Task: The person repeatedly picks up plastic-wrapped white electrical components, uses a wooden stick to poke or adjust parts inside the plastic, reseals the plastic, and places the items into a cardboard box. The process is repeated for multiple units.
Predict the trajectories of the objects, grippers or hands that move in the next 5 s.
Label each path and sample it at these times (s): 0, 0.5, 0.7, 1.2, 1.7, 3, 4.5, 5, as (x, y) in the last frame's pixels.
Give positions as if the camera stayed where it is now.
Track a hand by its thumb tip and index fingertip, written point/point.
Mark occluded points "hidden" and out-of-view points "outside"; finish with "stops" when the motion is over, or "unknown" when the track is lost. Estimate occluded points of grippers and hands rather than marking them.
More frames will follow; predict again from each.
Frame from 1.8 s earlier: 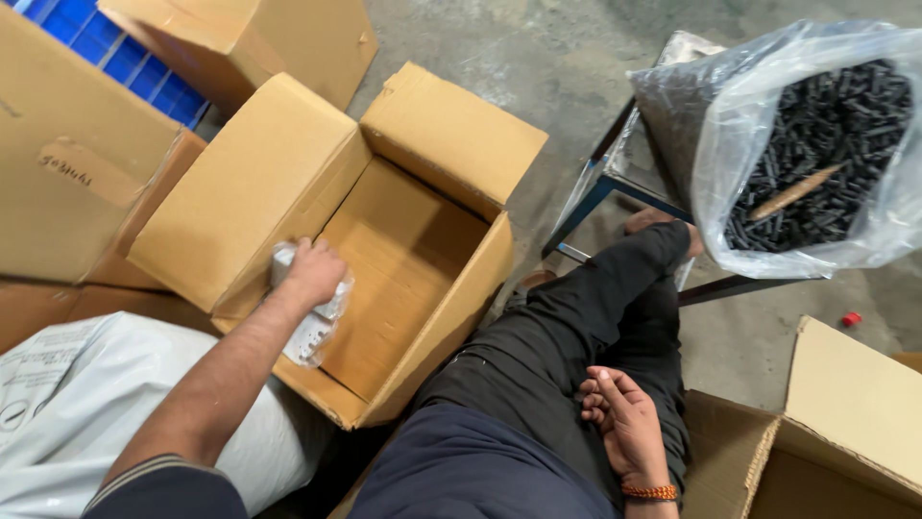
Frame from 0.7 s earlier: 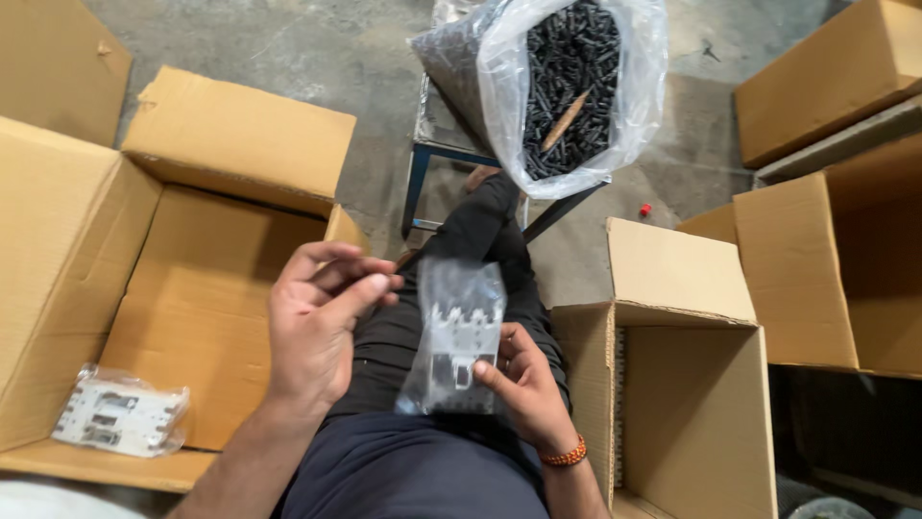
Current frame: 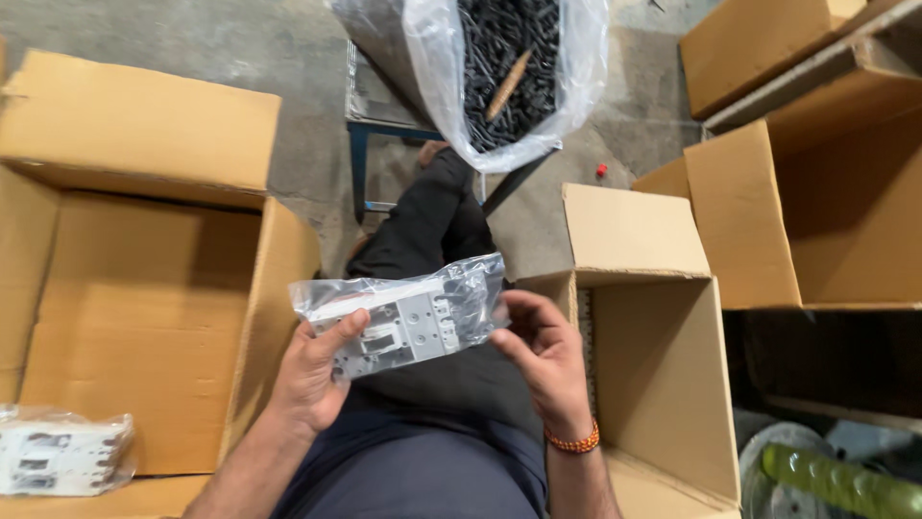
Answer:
white electrical component: (392, 332) (417, 348) (428, 350) (443, 322) (476, 341) (430, 319) (425, 319) (425, 306)
small clear plastic bag: (403, 317) (438, 338) (445, 339) (451, 317) (394, 292) (413, 392) (411, 389) (407, 381)
small black plastic pin: hidden hidden hidden hidden hidden hidden (516, 125) (472, 312)
left hand: (360, 320)/(360, 297) (386, 307)/(396, 306) (372, 294)/(409, 304) (377, 307)/(386, 306) (299, 270)/(300, 269) (429, 361)/(444, 323) (422, 359)/(447, 320) (423, 353)/(447, 309)
right hand: (494, 333)/(501, 304) (518, 345)/(494, 337) (490, 357)/(478, 329) (487, 353)/(485, 332) (521, 347)/(516, 322) (482, 116)/(490, 97) (526, 114)/(531, 102) (493, 309)/(486, 299)

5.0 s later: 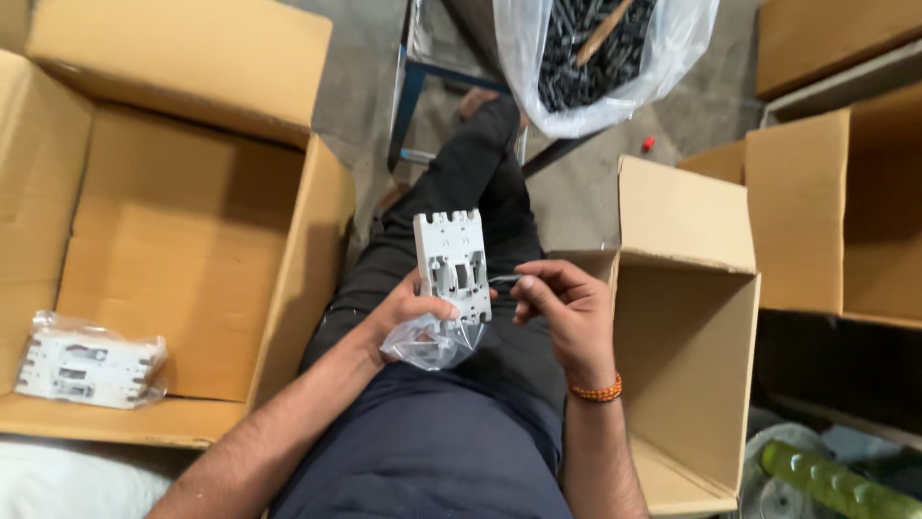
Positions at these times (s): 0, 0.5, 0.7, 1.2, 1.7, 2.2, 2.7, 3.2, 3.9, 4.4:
pointed wooden stick: (604, 32) (604, 32) (604, 32) (604, 32) (626, 13) (537, 281) (538, 297) (524, 306) (533, 297) (569, 221)
small black plastic pin: (504, 280) (483, 306) (478, 310) hidden hidden hidden hidden hidden hidden hidden
right hand: (528, 279)/(521, 268) (492, 307)/(495, 295) (488, 315)/(489, 304) (589, 79)/(595, 87) (609, 52)/(618, 51) (556, 278)/(559, 269) (542, 300)/(551, 286) (525, 311)/(522, 284) (532, 289)/(543, 292) (581, 235)/(592, 243)

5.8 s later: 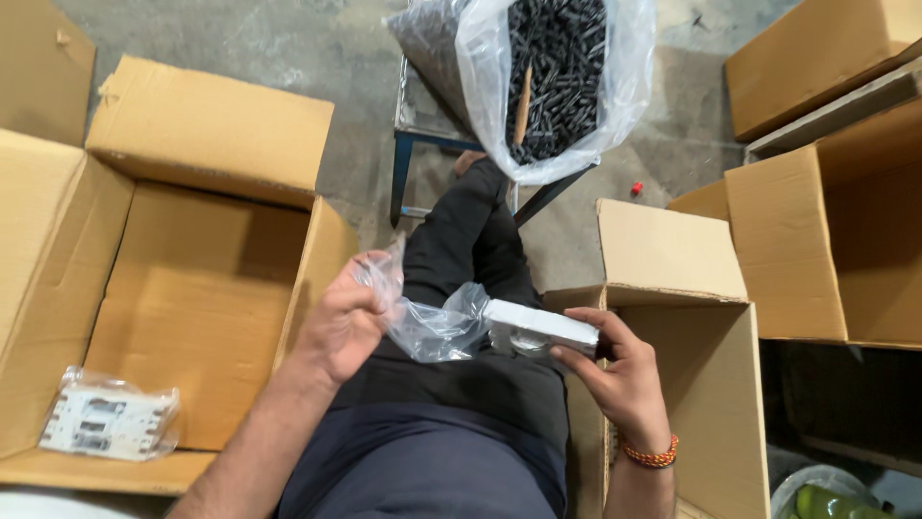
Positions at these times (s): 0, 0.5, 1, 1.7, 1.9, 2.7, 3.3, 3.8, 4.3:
white electrical component: (540, 329) (483, 371) (482, 348) (458, 364) (454, 370) (480, 352) (497, 354) (497, 340) (494, 365)
small clear plastic bag: (428, 314) (433, 302) (458, 320) (461, 325) (436, 306) (428, 315) (416, 292) (503, 340) (497, 360)
left hand: (376, 296)/(384, 257) (371, 281)/(377, 265) (393, 306)/(385, 283) (441, 327)/(438, 301) (406, 292)/(405, 283) (421, 286)/(417, 284) (474, 323)/(470, 313) (477, 322)/(480, 320) (473, 345)/(474, 335)
right hand: (556, 353)/(568, 314) (496, 390)/(497, 328) (516, 370)/(498, 344) (464, 384)/(452, 365) (464, 386)/(456, 356) (504, 391)/(516, 342) (517, 374)/(527, 332) (549, 356)/(571, 328) (536, 357)/(538, 334)

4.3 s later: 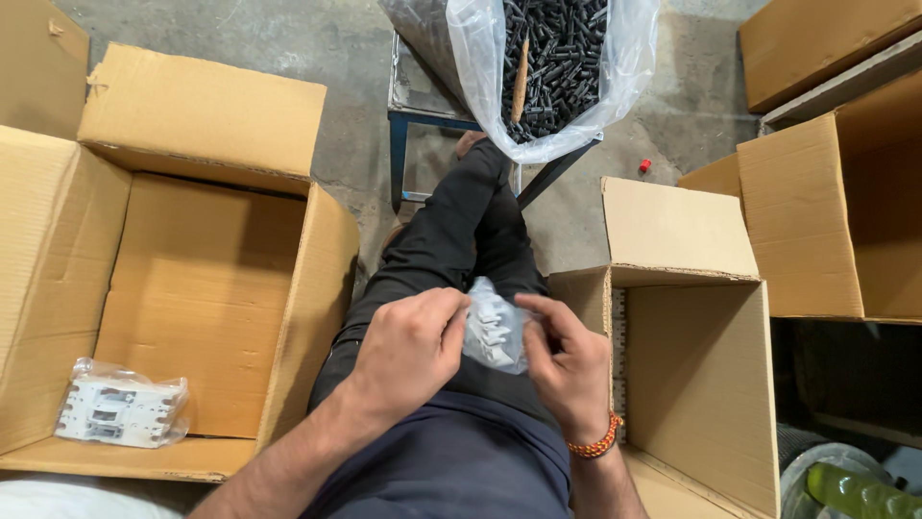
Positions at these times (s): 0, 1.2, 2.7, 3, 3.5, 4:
white electrical component: (488, 334) (447, 340) (234, 411) (242, 404) (242, 404) hidden
small clear plastic bag: (491, 329) (447, 343) (236, 409) (244, 401) (244, 401) hidden
left hand: (468, 314)/(468, 305) (446, 359)/(434, 328) (211, 392)/(220, 393) (241, 371)/(244, 345) (286, 307)/(298, 288) (262, 421)/(277, 370)
right hand: (535, 326)/(538, 303) (466, 341)/(457, 321) (466, 299)/(461, 301) (462, 302)/(456, 303) (494, 304)/(486, 305) (489, 298)/(484, 301)

